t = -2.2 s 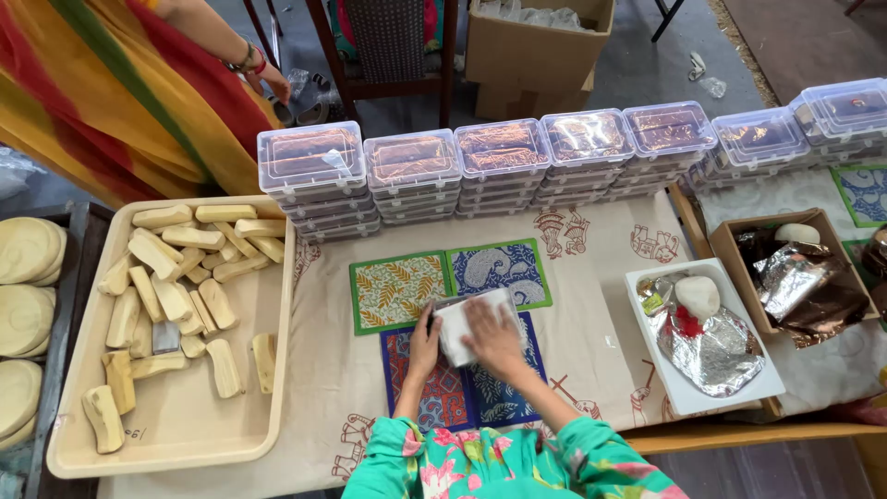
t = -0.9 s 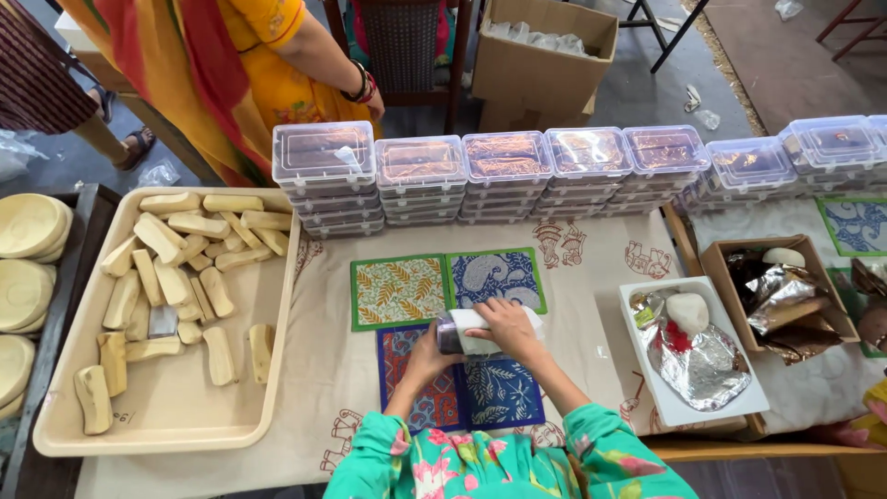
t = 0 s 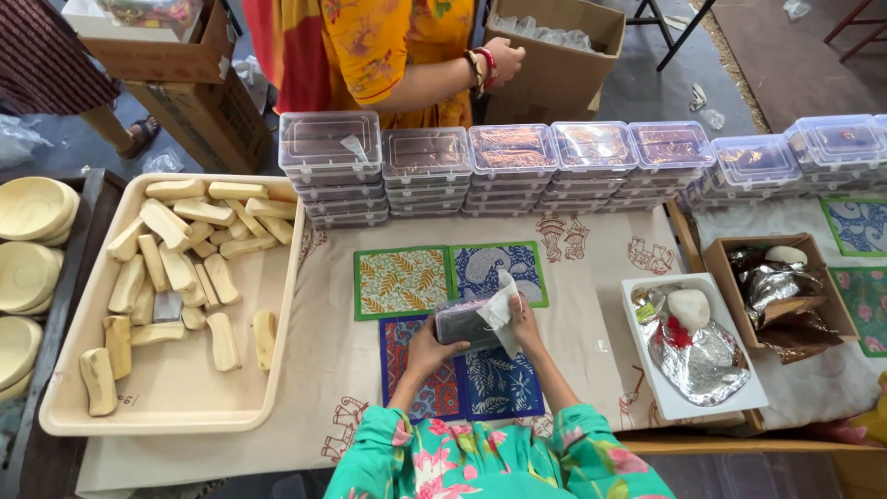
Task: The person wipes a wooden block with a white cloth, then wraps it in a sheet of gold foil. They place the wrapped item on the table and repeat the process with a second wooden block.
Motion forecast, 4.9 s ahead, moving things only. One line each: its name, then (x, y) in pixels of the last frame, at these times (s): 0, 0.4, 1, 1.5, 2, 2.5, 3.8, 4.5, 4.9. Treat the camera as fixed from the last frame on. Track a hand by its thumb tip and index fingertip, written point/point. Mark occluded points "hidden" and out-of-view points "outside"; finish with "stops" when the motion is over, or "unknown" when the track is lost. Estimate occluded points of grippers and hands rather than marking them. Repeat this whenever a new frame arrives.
white cloth: (500, 310) (489, 308) (470, 312) (495, 312) (486, 315) (514, 307) (487, 351) stops
clear plastic lidded box: (473, 323) (459, 311) (457, 318) (465, 317) (459, 304) (479, 333) (458, 141) (424, 134) (427, 135)
left hand: (469, 347)/(445, 317) (468, 333)/(443, 320) (440, 298)/(439, 301) (407, 299)/(427, 294) (428, 304)/(432, 300) (442, 325)/(455, 327) (447, 332)/(444, 319) (423, 342)/(423, 336) (427, 344)/(427, 338)
right hand: (513, 294)/(502, 298) (501, 296)/(496, 290) (482, 304)/(479, 297) (510, 302)/(496, 309) (498, 310)/(495, 305) (534, 303)/(517, 317) (500, 145)/(496, 137) (466, 124)/(462, 127) (465, 114)/(485, 95)

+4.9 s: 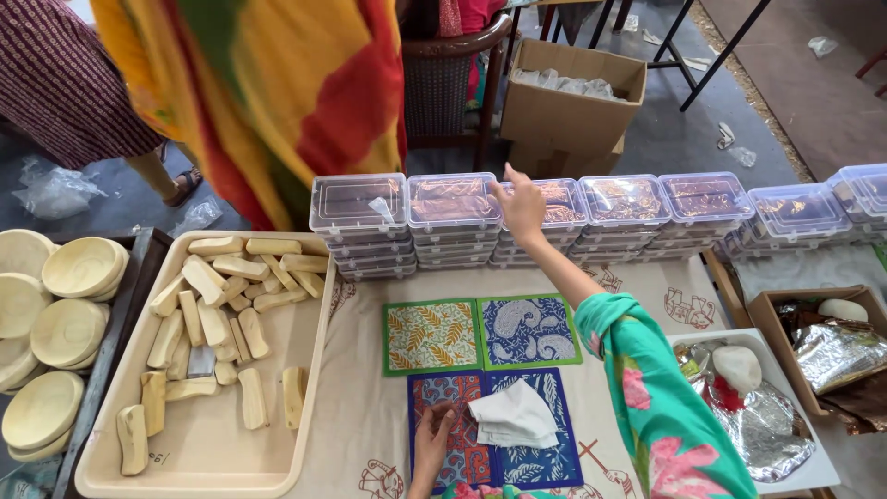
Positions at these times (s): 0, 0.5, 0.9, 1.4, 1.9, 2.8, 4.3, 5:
white cloth: (514, 416) (514, 416) (494, 418) (493, 413) (496, 416) (469, 397) (519, 392) (479, 396)
pale wooden block: (294, 396) (294, 396) (294, 396) (294, 396) (294, 396) (283, 393) (484, 399) (516, 382)
pale wooden block: (252, 399) (252, 399) (252, 399) (252, 399) (252, 399) (246, 396) (466, 389) (456, 404)
left hand: (451, 412)/(451, 404) (450, 418)/(450, 410) (452, 423)/(453, 414) (455, 426)/(455, 418) (457, 426)/(450, 408) (280, 400)/(237, 387) (474, 412)/(468, 388) (453, 415)/(450, 398)
right hand: (489, 182)/(508, 163) (462, 286)/(476, 245) (503, 409)/(510, 388) (505, 414)/(518, 389) (502, 414)/(510, 403) (496, 397)/(497, 386) (550, 385)/(552, 384) (495, 418)/(480, 393)

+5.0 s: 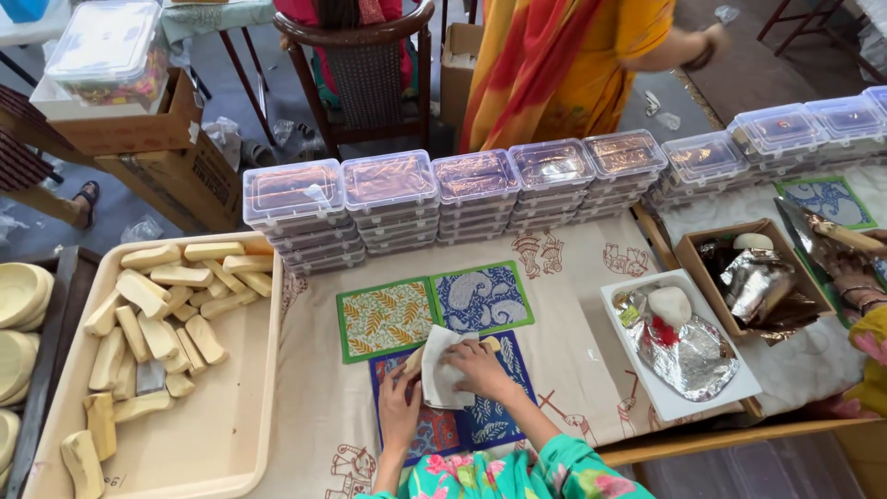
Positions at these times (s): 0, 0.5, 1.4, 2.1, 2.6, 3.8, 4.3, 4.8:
white cloth: (446, 367) (448, 324) (450, 352) (460, 340) (441, 353) (441, 357) (455, 384) (456, 371)
pale wooden block: (478, 348) (469, 363) (450, 352) (466, 365) (436, 338) (454, 342) (448, 383) (444, 361)
pale wooden block: (412, 363) (440, 369) stops
left hand: (419, 385)/(415, 370) (472, 390)/(459, 363) (428, 353)/(412, 330) (478, 410)/(455, 339) (457, 378)/(409, 333) (457, 375)/(422, 341) (442, 359)/(442, 343) (421, 345)/(425, 333)
right hand: (460, 383)/(444, 362) (476, 328)/(463, 326) (466, 345)/(453, 341) (466, 341)/(454, 332) (450, 348)/(441, 333) (461, 353)/(456, 343) (468, 355)/(449, 356) (454, 361)/(450, 364)

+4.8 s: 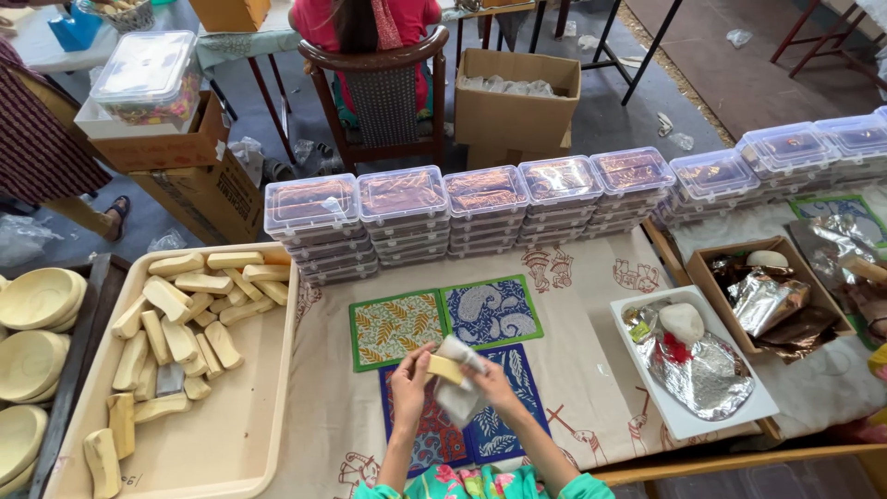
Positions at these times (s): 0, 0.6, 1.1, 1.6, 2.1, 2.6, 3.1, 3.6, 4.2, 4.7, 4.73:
white cloth: (460, 381) (456, 375) (492, 344) (457, 366) (486, 347) (477, 385) (467, 361) (478, 359) stops
pale wooden block: (448, 370) (466, 352) (478, 369) (468, 351) (473, 372) (446, 374) (483, 363) (454, 362) (485, 377) (477, 339) (477, 338)
left hand: (425, 354)/(429, 342) (467, 383)/(423, 343) (466, 393)/(460, 361) (470, 389)/(429, 343) (467, 386)/(460, 357) (457, 384)/(451, 360) (489, 398)/(456, 348) (453, 377)/(440, 348) (484, 394)/(463, 357) (438, 377)/(426, 349) (437, 377)/(426, 349)
right hand: (458, 371)/(454, 374) (474, 361)/(469, 354) (496, 345)/(492, 341) (478, 357)/(472, 350) (493, 347)/(483, 350) (469, 374)/(459, 361) (494, 346)/(484, 341) (479, 354)/(472, 353) (493, 359)/(481, 357) (490, 380)/(473, 358) (488, 379)/(474, 357)

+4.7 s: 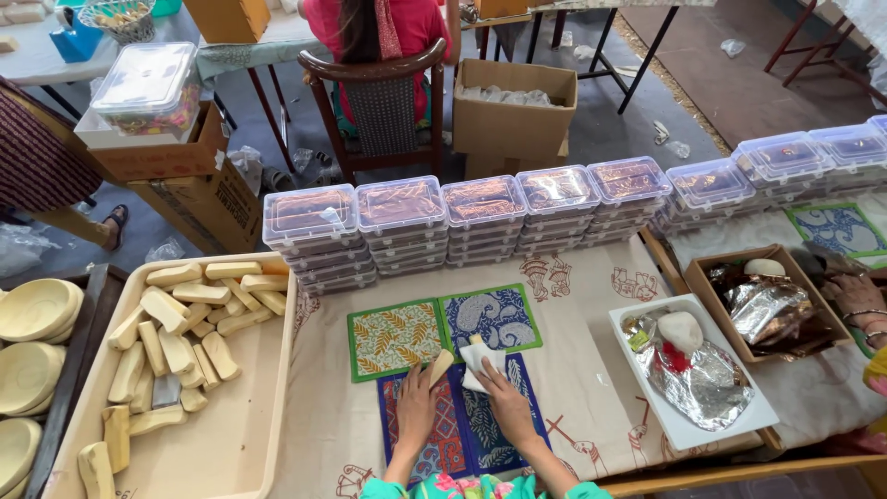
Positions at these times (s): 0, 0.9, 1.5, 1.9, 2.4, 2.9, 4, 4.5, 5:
white cloth: (481, 366) (482, 365) (492, 356) (477, 363) (480, 369) (463, 394) (487, 368) (483, 373) (478, 381)
pale wooden block: (437, 367) (494, 400) (466, 380) (493, 393) (455, 365) (456, 389) (468, 384) (479, 398) (465, 392)
left hand: (439, 387)/(428, 359) (495, 424)/(489, 385) (463, 393)/(456, 361) (495, 416)/(454, 354) (460, 390)/(437, 346) (455, 384)/(452, 360) (454, 384)/(445, 369) (481, 405)/(445, 362) (465, 389)/(445, 355)
right hand: (490, 390)/(476, 368) (502, 357)/(500, 350) (494, 350)/(487, 348) (489, 354)/(478, 353) (478, 363)/(470, 363) (461, 376)/(450, 376) (485, 363)/(478, 367) (495, 364)/(490, 360) (479, 372)/(468, 375)

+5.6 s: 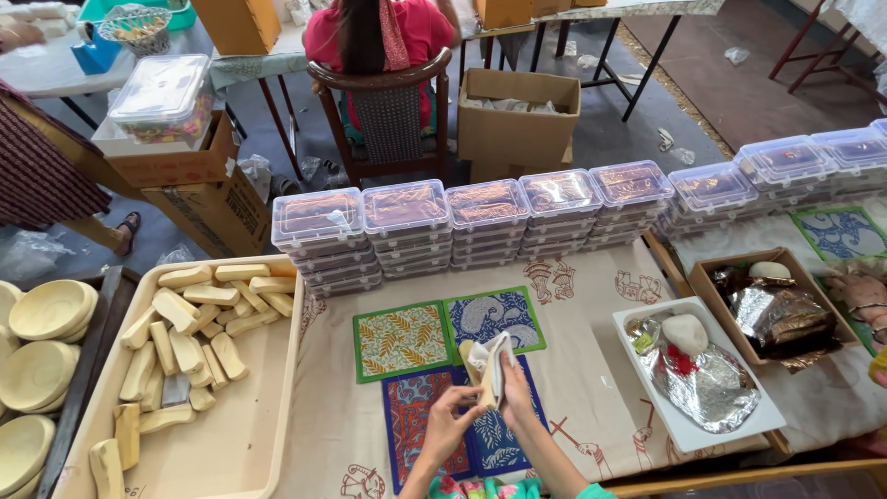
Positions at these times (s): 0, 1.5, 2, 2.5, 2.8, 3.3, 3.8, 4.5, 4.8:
white cloth: (489, 360) (485, 351) (478, 373) (470, 384) (504, 362) (474, 376) (489, 365) (322, 368) (313, 406)
pale wooden block: (488, 387) (455, 380) (477, 386) (450, 373) (487, 383) (462, 368) (474, 379) (463, 403) (461, 402)
left hand: (485, 409)/(476, 385) (439, 395)/(431, 389) (485, 414)/(477, 377) (470, 388)/(439, 339) (475, 404)/(478, 372) (476, 400)/(457, 346) (482, 404)/(469, 360) (351, 385)/(343, 372) (350, 400)/(326, 389)
right hand: (508, 351)/(495, 347) (483, 363)/(493, 337) (492, 362)/(475, 359) (470, 376)/(462, 370) (512, 357)/(501, 357) (478, 369)/(470, 363) (494, 372)/(495, 365) (457, 399)/(455, 377) (459, 401)/(456, 382)

